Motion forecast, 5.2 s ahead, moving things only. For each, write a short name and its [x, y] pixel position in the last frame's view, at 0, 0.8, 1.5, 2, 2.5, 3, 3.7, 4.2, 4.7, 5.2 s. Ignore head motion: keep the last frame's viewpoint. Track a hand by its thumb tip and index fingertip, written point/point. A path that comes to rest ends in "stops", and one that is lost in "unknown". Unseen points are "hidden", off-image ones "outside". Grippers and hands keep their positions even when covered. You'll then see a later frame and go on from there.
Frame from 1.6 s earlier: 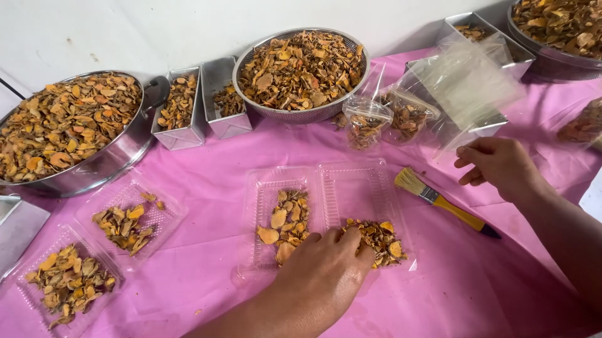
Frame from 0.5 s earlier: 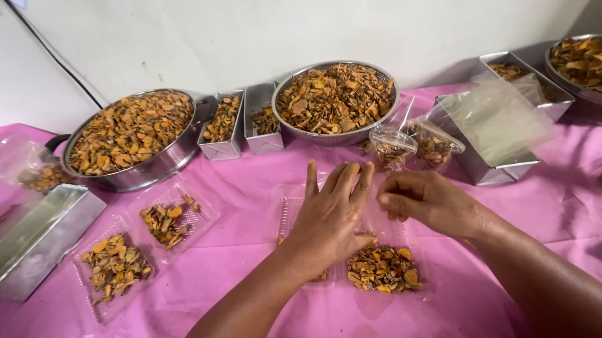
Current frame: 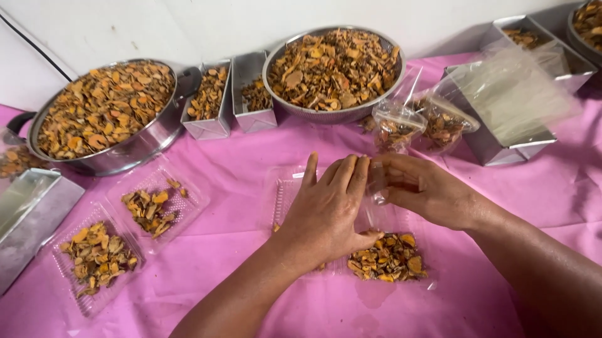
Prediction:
small clear zip bag: [374, 202] [352, 209] [352, 207] [351, 201] [358, 207] [367, 205] [377, 216] [381, 212] [343, 191] [343, 195]
bunch of dried orange slices: [386, 257] [386, 257] [386, 257] [375, 251] [374, 205] [367, 210] hidden hidden hidden hidden
left hand: [379, 239]/[364, 158] [352, 235]/[345, 150] [357, 233]/[347, 156] [346, 228]/[345, 148] [357, 237]/[358, 151] [384, 233]/[365, 145] [394, 251]/[369, 138] [387, 253]/[363, 147] [339, 221]/[335, 161] [334, 223]/[338, 169]
right hand: [381, 194]/[363, 163] [395, 247]/[369, 229] [368, 258]/[350, 240] [371, 247]/[356, 241] [382, 205]/[378, 203] [373, 203]/[367, 188] [391, 238]/[382, 238] [396, 236]/[374, 216] [388, 274]/[360, 248] [368, 244]/[354, 236]

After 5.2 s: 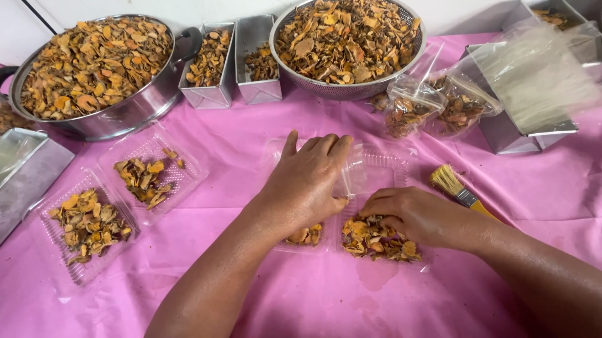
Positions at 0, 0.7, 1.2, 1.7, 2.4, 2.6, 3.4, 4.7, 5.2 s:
small clear zip bag: [352, 174] [370, 188] [367, 153] [356, 161] [369, 180] [374, 177] [339, 141] [369, 171] [342, 139]
bunch of dried orange slices: hidden hidden [356, 173] [361, 181] [366, 189] [365, 184] [335, 173] [358, 183] [347, 173]
left hand: [339, 202]/[348, 145] [358, 218]/[370, 156] [386, 186]/[386, 128] [359, 203]/[365, 124] [362, 212]/[374, 158] [379, 206]/[384, 148] [349, 159]/[353, 105] [384, 203]/[386, 134] [341, 168]/[356, 101]
right hand: [373, 225]/[358, 216] [384, 184]/[376, 169] [436, 150]/[434, 130] [369, 231]/[350, 221] [388, 178]/[387, 159] [389, 176]/[384, 155] [374, 229]/[354, 201] [418, 165]/[399, 156] [411, 233]/[382, 194]

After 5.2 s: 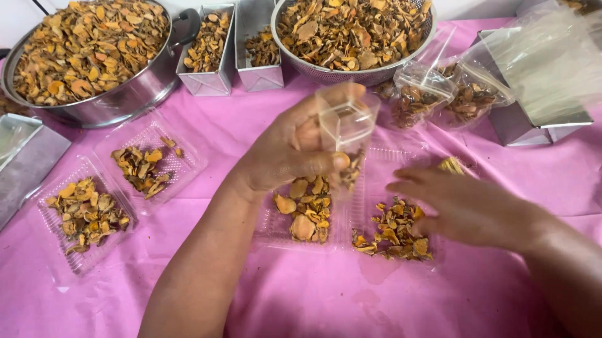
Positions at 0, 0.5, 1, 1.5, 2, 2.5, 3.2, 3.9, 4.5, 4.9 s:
small clear zip bag: [346, 133] [353, 155] [382, 185] [384, 177] [393, 180] [345, 139] [360, 147] [362, 164] [375, 174] [384, 174]
bunch of dried orange slices: [350, 169] [363, 173] [372, 175] [381, 178] [387, 187] [355, 164] hidden hidden hidden [378, 182]
left hand: [344, 164]/[362, 92] [340, 178]/[359, 121] [369, 201]/[385, 155] [382, 203]/[391, 144] [403, 217]/[414, 138] [337, 140]/[360, 89] [352, 178]/[357, 105] [346, 194]/[365, 129] [358, 205]/[375, 138] [392, 207]/[396, 129]
right hand: [414, 229]/[385, 189] [387, 213]/[371, 201] [389, 179]/[386, 165] [401, 175]/[395, 165] [424, 164]/[414, 157] [395, 219]/[382, 199] [410, 223]/[367, 227] [388, 229]/[365, 226] [412, 177]/[398, 171] [413, 170]/[395, 153]

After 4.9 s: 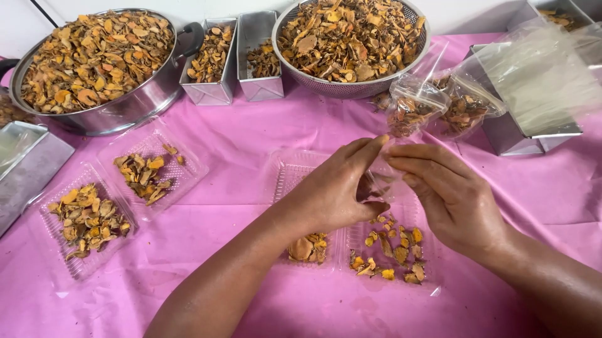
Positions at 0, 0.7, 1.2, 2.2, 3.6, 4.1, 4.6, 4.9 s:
small clear zip bag: [379, 180] [358, 159] [412, 176] outside [406, 262] outside [406, 291] [391, 280]
bunch of dried orange slices: [373, 188] [357, 180] [398, 182] outside [400, 262] outside [402, 290] [383, 284]
left hand: [387, 212]/[390, 137] [360, 177]/[369, 97] [421, 215]/[438, 125] outside/[512, 311] [413, 275]/[375, 204] outside/[390, 242] [410, 315]/[381, 232] [397, 304]/[362, 224]
right hand: [406, 176]/[388, 159] [370, 267]/[348, 244] [367, 269]/[355, 252] [429, 307]/[400, 254] [464, 241]/[419, 238] [414, 274]/[394, 242] [410, 256]/[386, 236] [427, 236]/[413, 224]

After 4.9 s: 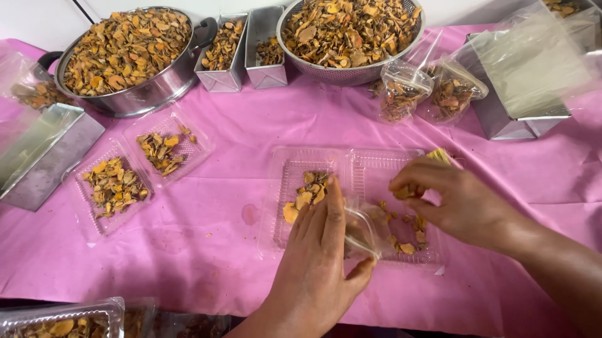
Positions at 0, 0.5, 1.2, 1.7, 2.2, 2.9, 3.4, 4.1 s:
small clear zip bag: [361, 233] [367, 228] [367, 221] [339, 217] [357, 232] [366, 232] [375, 233] [380, 210]
bunch of dried orange slices: [354, 237] [361, 228] [345, 222] [333, 217] [346, 230] [355, 232] hidden hidden
left hand: [370, 259]/[334, 180] [379, 242]/[330, 165] [381, 239]/[333, 170] [354, 239]/[291, 173] [366, 261]/[321, 183] [368, 262]/[334, 183] [372, 262]/[346, 184] [383, 236]/[345, 163]
right hand: [404, 203]/[391, 192] [414, 208]/[375, 186] [390, 240]/[353, 224] [371, 254]/[362, 246] [373, 234]/[365, 231] [377, 216]/[370, 211] [424, 225]/[367, 210] [381, 196]/[366, 180]

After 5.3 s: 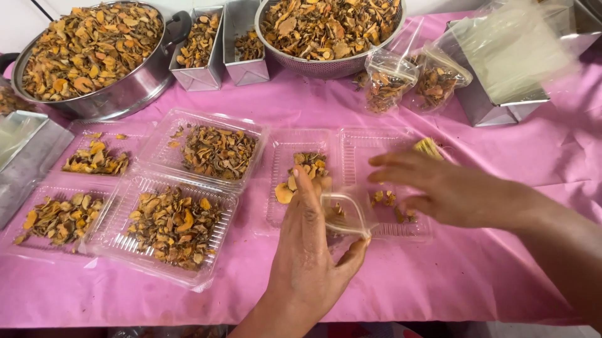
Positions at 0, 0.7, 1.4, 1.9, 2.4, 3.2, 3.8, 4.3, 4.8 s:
small clear zip bag: [345, 216] [356, 219] [368, 224] [364, 229] [355, 229] [362, 240] [350, 236] [362, 226] [377, 240]
bunch of dried orange slices: [336, 216] [345, 220] [361, 225] [358, 229] [348, 231] [357, 242] [345, 241] [358, 229] [377, 244]
left hand: [368, 234]/[297, 176] [367, 248]/[324, 176] [382, 245]/[340, 172] [386, 242]/[320, 172] [376, 255]/[317, 185] [383, 259]/[331, 183] [371, 260]/[319, 182] [390, 246]/[324, 172] [361, 223]/[362, 213]
right hand: [396, 203]/[363, 185] [432, 216]/[382, 217] [383, 210]/[366, 194] [395, 210]/[364, 203] [403, 226]/[394, 236] [392, 228]/[366, 229] [375, 213]/[373, 210] [382, 229]/[373, 226] [400, 248]/[381, 231]

